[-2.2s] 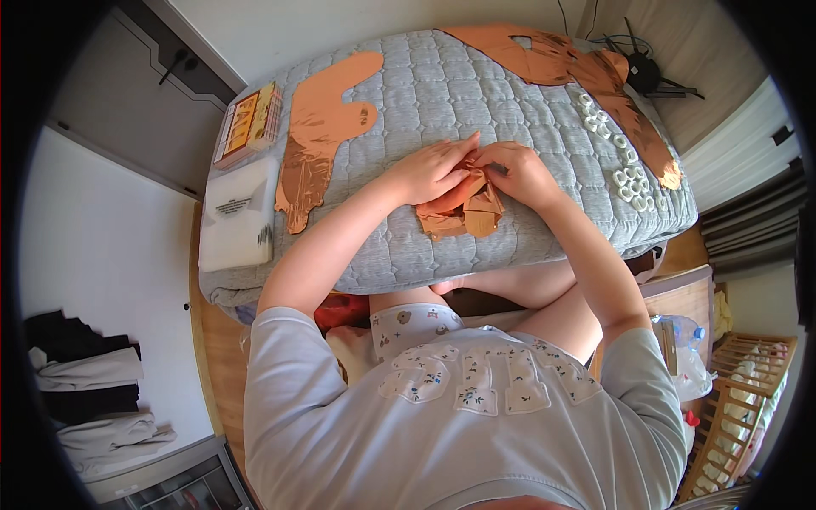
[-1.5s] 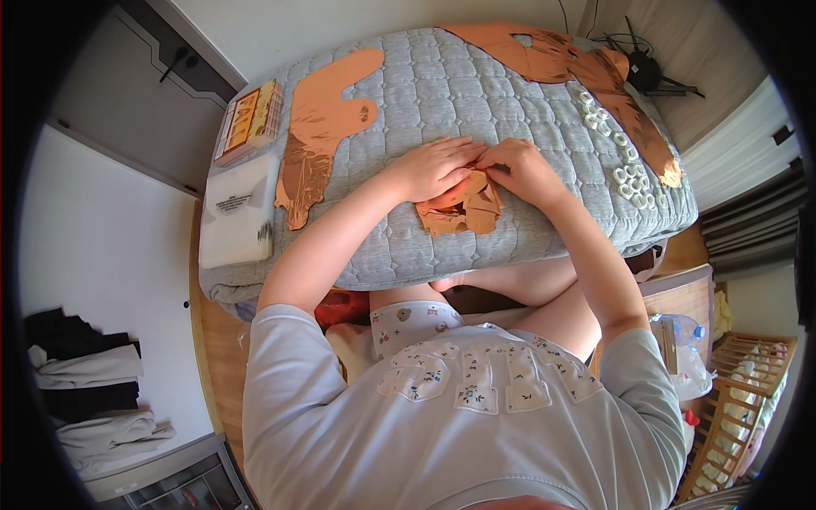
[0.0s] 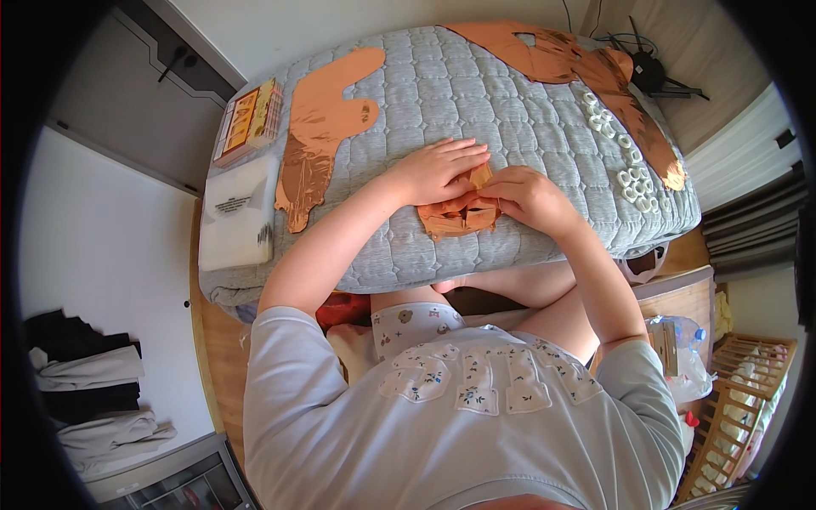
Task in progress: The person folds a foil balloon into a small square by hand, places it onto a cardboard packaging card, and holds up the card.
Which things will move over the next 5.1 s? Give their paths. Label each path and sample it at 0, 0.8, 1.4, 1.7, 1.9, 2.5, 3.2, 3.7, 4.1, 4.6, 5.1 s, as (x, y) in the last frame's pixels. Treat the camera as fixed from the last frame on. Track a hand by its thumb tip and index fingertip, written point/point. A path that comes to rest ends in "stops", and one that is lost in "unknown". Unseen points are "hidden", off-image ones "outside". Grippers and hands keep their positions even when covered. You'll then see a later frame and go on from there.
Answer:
folded copper foil balloon: (462, 207) (461, 203) (458, 201) (455, 198) (456, 198) (486, 204) (475, 213) (486, 210) (487, 211) (502, 201) (502, 199)
left hand: (471, 187)/(486, 155) (465, 192)/(487, 146) (459, 179)/(482, 158) (459, 179)/(485, 160) (459, 177)/(485, 160) (472, 186)/(460, 160) (476, 194)/(491, 163) stops
right hand: (499, 204)/(486, 192) (481, 183)/(484, 179) (475, 175)/(485, 166) (481, 202)/(478, 184) (479, 212)/(475, 192) (495, 192)/(490, 184) (496, 206)/(491, 187) (504, 224)/(514, 217) (492, 237)/(506, 232) (522, 218)/(529, 214) (524, 223)/(526, 221)

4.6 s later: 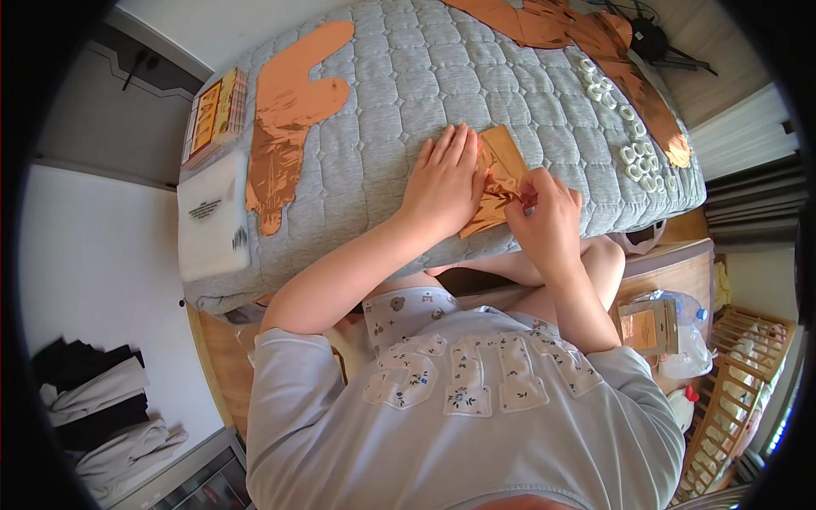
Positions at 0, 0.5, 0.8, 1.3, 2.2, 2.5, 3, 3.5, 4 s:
right hand: (515, 200)/(523, 196) (518, 206)/(519, 203) (519, 206)/(522, 201) (519, 209)/(527, 205) (518, 217)/(502, 199) (512, 210)/(503, 200) (494, 188)/(487, 177) stops

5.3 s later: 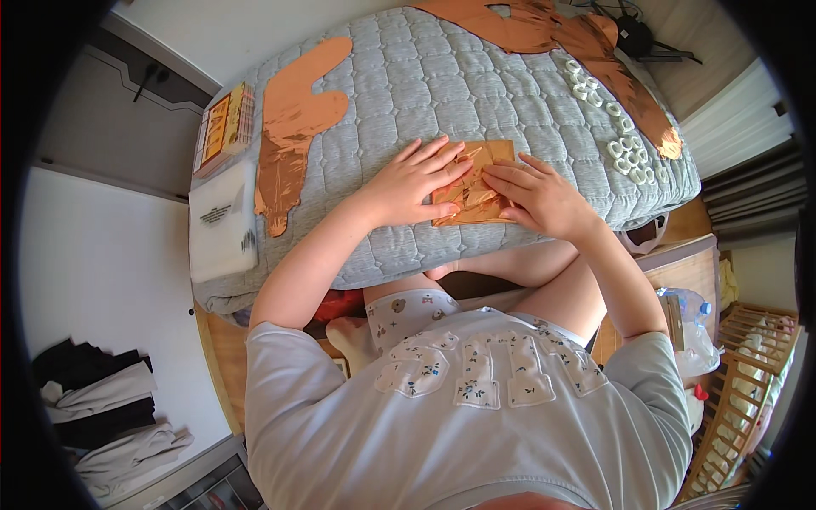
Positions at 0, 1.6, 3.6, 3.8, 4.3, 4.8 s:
folded copper foil balloon: (473, 184) (504, 146) (567, 118) (569, 102) (481, 105) (465, 143)
cardboard packaging card: (219, 127) (219, 127) (210, 127) (277, 45) (479, 157) (475, 163)
left hand: (454, 212)/(470, 162) (276, 155)/(304, 116) (235, 125)/(231, 121) (242, 93)/(241, 70) (439, 183)/(442, 160) (438, 190)/(437, 172)
right hand: (503, 219)/(486, 175) (531, 152)/(514, 148) (586, 122)/(564, 116) (591, 113)/(559, 107) (505, 94)/(487, 98) (482, 130)/(476, 125)

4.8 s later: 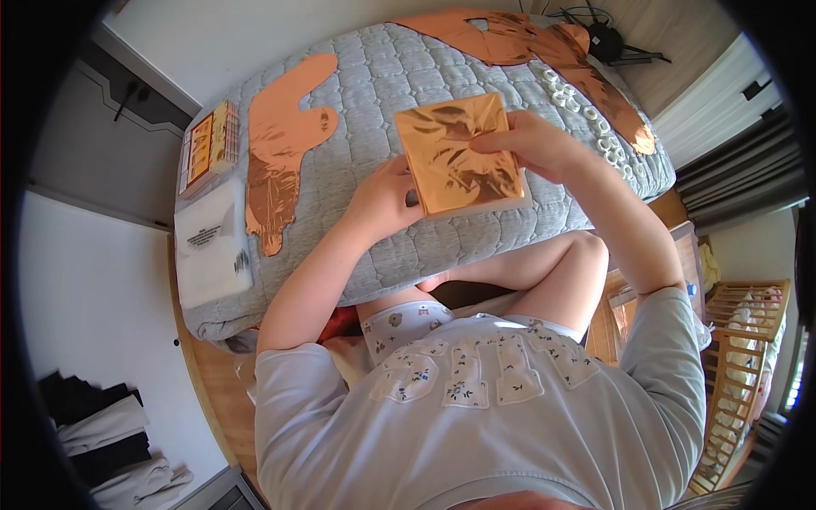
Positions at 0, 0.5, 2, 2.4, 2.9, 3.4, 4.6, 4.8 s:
folded copper foil balloon: (459, 153) (477, 158) (479, 163) (480, 166) (474, 167) (465, 164) stops
left hand: (432, 201)/(430, 184) (426, 188)/(422, 172) (479, 194)/(480, 139) (480, 199)/(489, 152) (475, 198)/(488, 158) (479, 209)/(476, 144) (440, 221)/(424, 130) (432, 222)/(411, 132)
right hand: (476, 140)/(468, 135) (487, 151)/(484, 137) (494, 192)/(488, 131) (508, 205)/(496, 128) (490, 187)/(489, 114) (451, 170)/(467, 121) (446, 198)/(447, 138) (444, 198)/(446, 138)

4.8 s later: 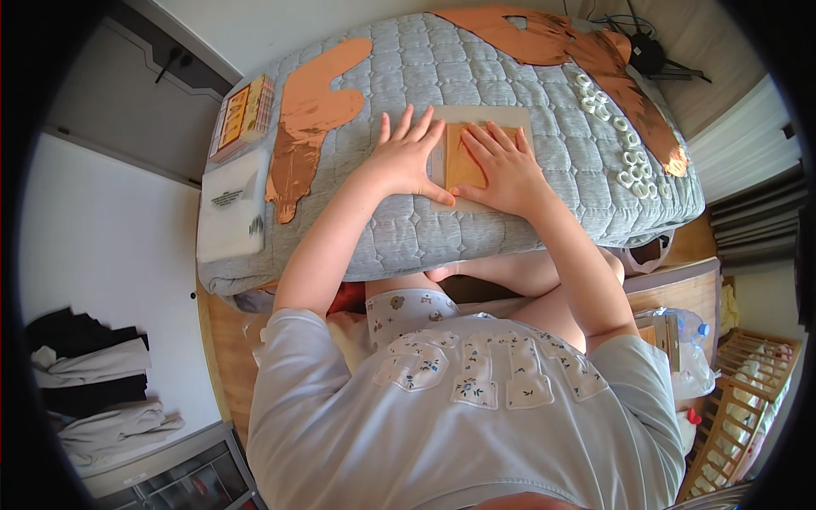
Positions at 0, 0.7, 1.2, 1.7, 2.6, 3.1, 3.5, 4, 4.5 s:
folded copper foil balloon: (485, 158) (478, 155) (482, 155) (484, 150) (488, 142) (488, 160) (492, 165) (486, 164) (466, 159)
cardboard packaging card: (481, 158) (481, 158) (481, 158) (481, 158) (489, 145) (489, 162) (494, 168) (488, 166) (469, 160)
clear plastic bag with printed warning: (231, 203) (227, 204) (233, 208) (344, 201) (382, 183) (383, 175) (398, 161) (398, 159) (390, 154)
left hand: (443, 212)/(434, 122) (237, 232)/(232, 234) (223, 223)/(223, 223) (405, 197)/(391, 187) (427, 177)/(403, 149) (439, 156)/(417, 132) (445, 152)/(420, 127) (444, 146)/(428, 124) (439, 149)/(421, 122)

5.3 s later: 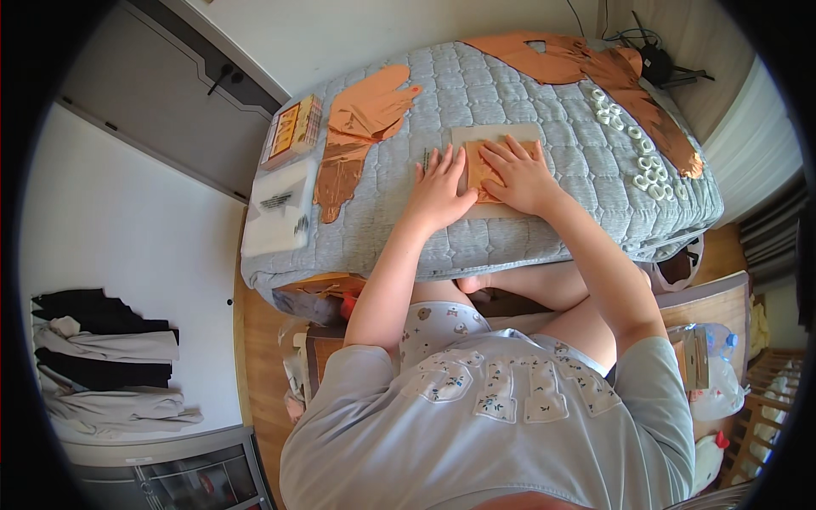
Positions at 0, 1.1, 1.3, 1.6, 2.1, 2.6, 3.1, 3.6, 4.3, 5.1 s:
folded copper foil balloon: (500, 171) (470, 175) (462, 178) (450, 182) (456, 182) (446, 191) (443, 195) (495, 171) (514, 174) (508, 169)
cardboard packaging card: (498, 171) (469, 174) (462, 177) (450, 179) (451, 182) (438, 191) (442, 192) (495, 171) (516, 174) (512, 171)
clear plastic bag with printed warning: (426, 163) (421, 163) hidden hidden hidden hidden hidden (657, 105) (676, 110) (516, 159)
left hand: (472, 189)/(459, 150) (466, 178)/(450, 148) (460, 173)/(447, 139) (466, 177)/(454, 144) (469, 180)/(460, 147) (470, 184)/(461, 150) (477, 195)/(475, 159) (519, 207)/(542, 168) (511, 199)/(519, 143) (496, 124)/(510, 114)
right hand: (487, 184)/(485, 148) (455, 169)/(462, 126) (451, 174)/(457, 131) (437, 167)/(446, 125) (486, 191)/(483, 160) (473, 208)/(473, 175) (492, 211)/(488, 183) (676, 128)/(674, 122) (673, 117)/(687, 116) (658, 147)/(657, 146)

